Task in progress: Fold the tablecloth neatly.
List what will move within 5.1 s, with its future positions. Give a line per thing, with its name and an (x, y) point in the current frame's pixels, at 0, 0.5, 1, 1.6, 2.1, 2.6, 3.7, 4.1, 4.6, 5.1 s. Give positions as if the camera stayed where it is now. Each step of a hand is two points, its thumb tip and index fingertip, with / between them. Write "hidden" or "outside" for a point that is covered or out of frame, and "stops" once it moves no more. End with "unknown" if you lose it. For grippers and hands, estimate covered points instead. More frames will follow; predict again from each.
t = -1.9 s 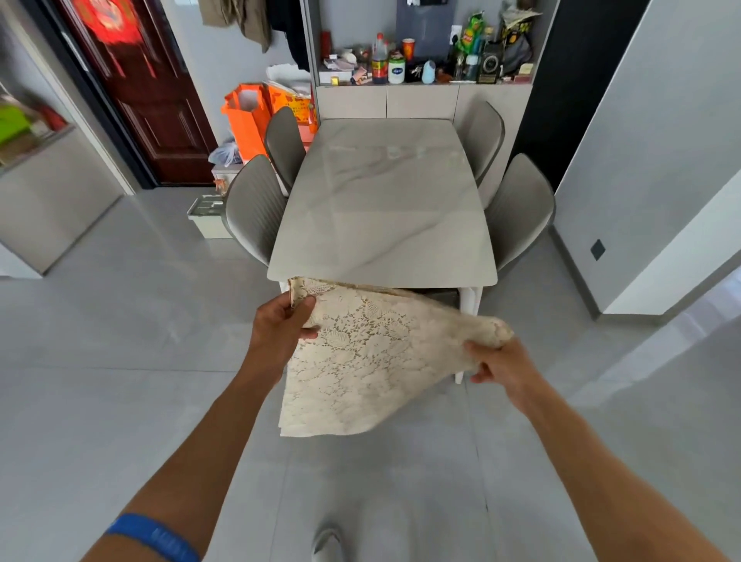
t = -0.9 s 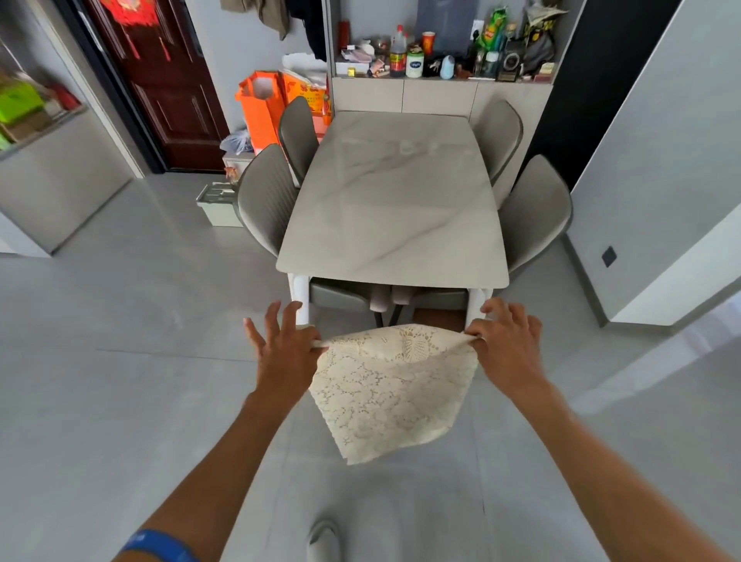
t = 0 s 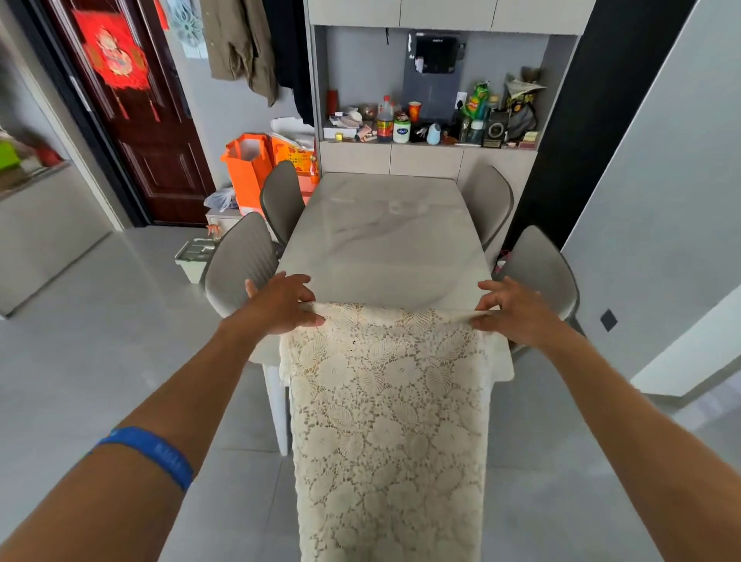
cream lace tablecloth: (389, 429) (405, 144) (393, 278) (394, 275) (394, 275) (394, 275) (391, 282) (392, 271) (392, 274) (396, 290)
left hand: (326, 307)/(313, 298) (336, 116)/(335, 99) (350, 316)/(344, 305) (410, 260)/(402, 242) (515, 237)/(500, 220) (523, 218)/(504, 205) (441, 232)/(428, 229) (425, 225)/(422, 220) (422, 219)/(409, 207) (434, 239)/(414, 224)
right hand: (468, 311)/(473, 308) (473, 138)/(475, 126) (442, 325)/(441, 314) (439, 266)/(440, 259) (554, 225)/(547, 217) (567, 197)/(559, 188) (430, 226)/(427, 227) (423, 204)/(418, 203) (416, 205)/(411, 201) (421, 230)/(417, 229)

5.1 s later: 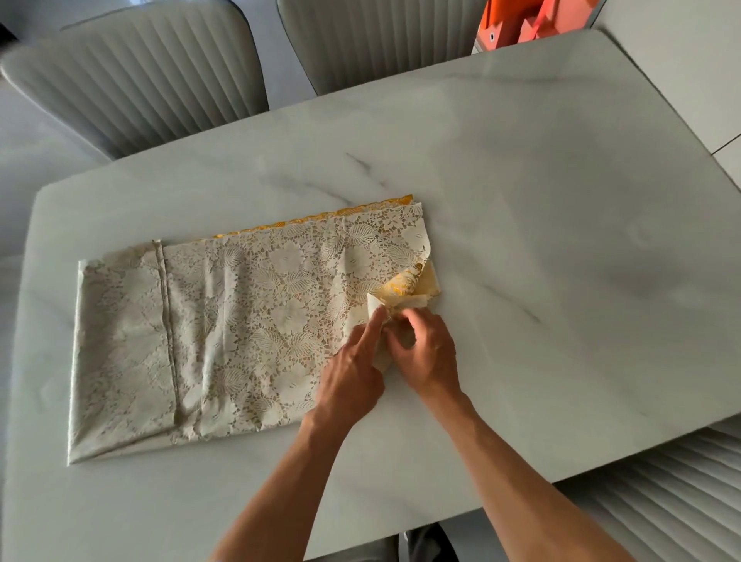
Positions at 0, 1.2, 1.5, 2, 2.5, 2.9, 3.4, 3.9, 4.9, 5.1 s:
cream lace tablecloth: (249, 330) (247, 326) (247, 328) (256, 331) (298, 330) (432, 320) (357, 347) (338, 351) (376, 339) (376, 336)
left hand: (367, 374)/(383, 305) (341, 318)/(340, 310) (344, 302)/(346, 303) (423, 407)/(435, 377) (417, 401)/(420, 368) (333, 424)/(321, 379) (87, 476)/(77, 469) (231, 437)/(230, 396) (399, 243)/(392, 238) (390, 237)/(384, 236)
right hand: (386, 330)/(396, 318) (372, 321)/(368, 309) (376, 305)/(379, 308) (451, 333)/(462, 341) (503, 332)/(514, 333) (381, 392)/(376, 368) (267, 443)/(253, 413) (324, 412)/(309, 382) (503, 219)/(499, 204) (501, 214)/(505, 190)

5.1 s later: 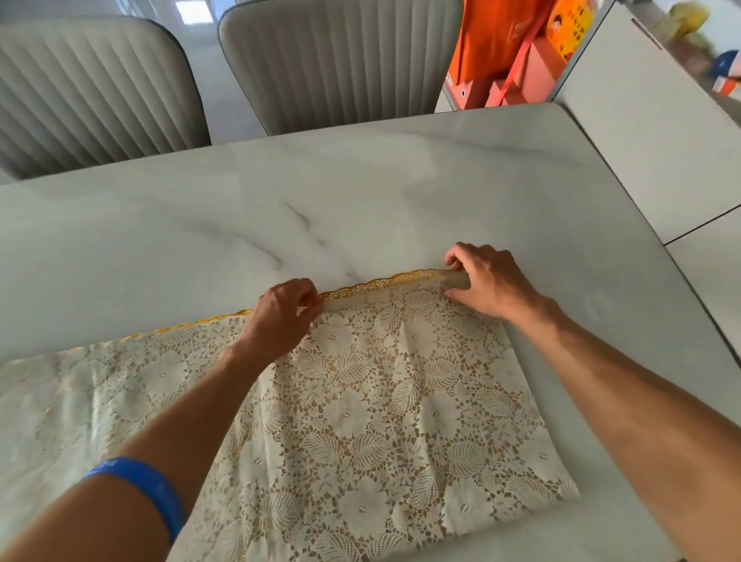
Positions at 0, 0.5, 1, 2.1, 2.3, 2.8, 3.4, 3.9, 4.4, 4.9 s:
cream lace tablecloth: (295, 423) (300, 423) (264, 441) (232, 450) (232, 450) (232, 450) (220, 450) (201, 447) (57, 447) (193, 430)
left hand: (320, 309)/(312, 308) (321, 300)/(316, 301) (311, 313)/(306, 291) outside outside outside outside outside outside (32, 331)/(37, 337)
right hand: (447, 293)/(453, 266) (485, 304)/(510, 292) (399, 415)/(398, 381) outside outside outside outside outside outside outside

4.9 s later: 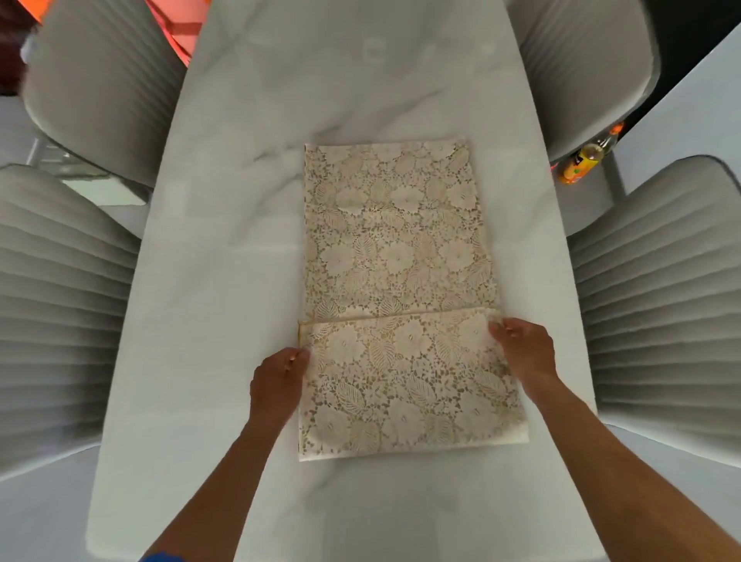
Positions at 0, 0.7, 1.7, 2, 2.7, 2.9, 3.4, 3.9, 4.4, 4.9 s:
cream lace tablecloth: (399, 301) (395, 296) (391, 319) (392, 316) (390, 316) (388, 315) (390, 356) (389, 337) (390, 331) (405, 225)
left hand: (306, 349)/(308, 359) (373, 407)/(357, 367) (272, 381)/(279, 374) (308, 340)/(292, 331) (327, 434)/(330, 397) (313, 464)/(328, 409) (319, 498)/(325, 480) (301, 295)/(299, 279) (339, 313)/(332, 287) (386, 266)/(377, 252)
right hand: (489, 323)/(493, 326) (473, 418)/(485, 383) (539, 344)/(526, 343) (470, 329)/(480, 329) (482, 417)/(468, 369) (478, 421)/(462, 370) (512, 451)/(505, 449) (459, 272)/(460, 257) (459, 312)/(470, 313) (481, 315)/(473, 327)

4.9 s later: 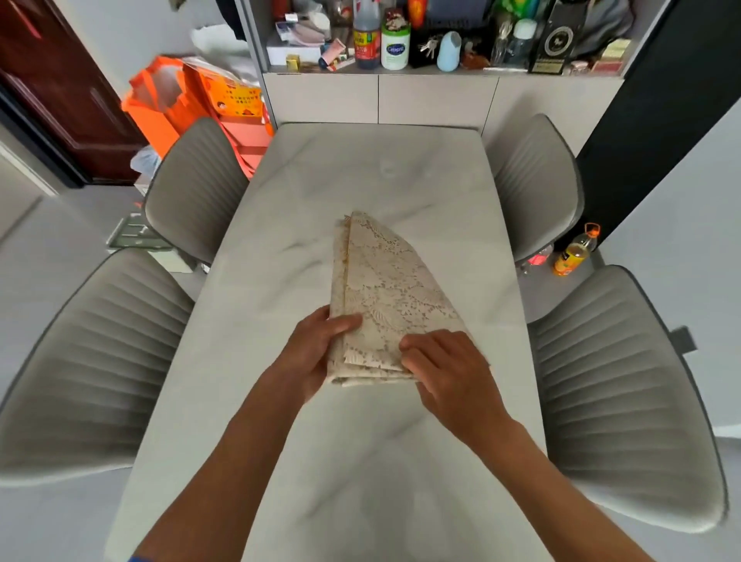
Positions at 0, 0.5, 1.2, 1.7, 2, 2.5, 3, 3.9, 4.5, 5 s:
cream lace tablecloth: (391, 304) (390, 400) (390, 400) (388, 398) (389, 379) (386, 369) (385, 367) (386, 378) (386, 365) (383, 366)
left hand: (360, 327)/(359, 320) (356, 457)/(339, 447) (362, 475)/(376, 436) (334, 484)/(366, 438) (364, 432)/(366, 420) (344, 378)/(339, 404) (345, 386)/(358, 365) (344, 401)/(350, 392) (348, 354)/(339, 379) (346, 388)/(334, 395)
right hand: (417, 363)/(409, 368) (425, 489)/(420, 479) (440, 463)/(426, 451) (436, 458)/(412, 438) (426, 417)/(418, 412) (430, 388)/(435, 407) (402, 431)/(398, 381) (426, 412)/(425, 393) (431, 364)/(433, 377) (363, 367)/(366, 341)

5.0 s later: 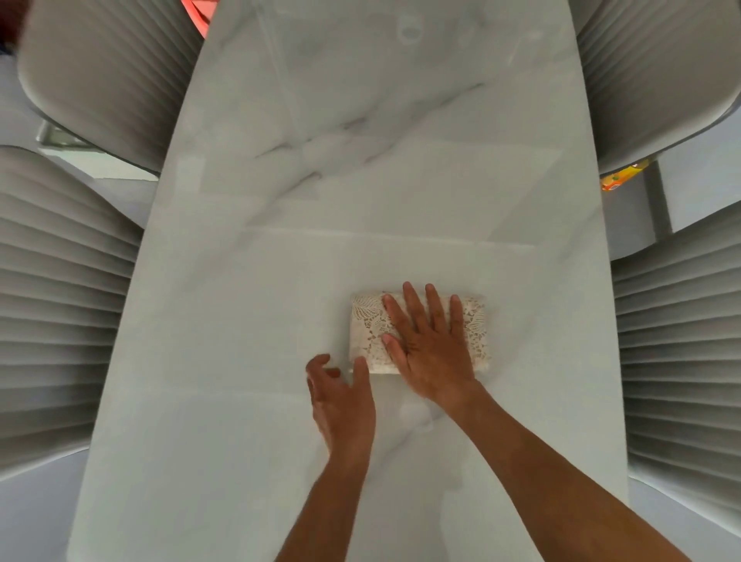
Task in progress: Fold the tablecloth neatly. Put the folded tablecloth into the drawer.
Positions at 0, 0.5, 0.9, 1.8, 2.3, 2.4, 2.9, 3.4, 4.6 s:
cream lace tablecloth: (417, 334) (424, 383) outside hidden hidden hidden hidden hidden outside
left hand: (366, 365)/(348, 370) (411, 364)/(396, 348) outside unknown
right hand: (388, 336)/(391, 296) (432, 381)/(453, 334) (385, 530)/(375, 408) unknown

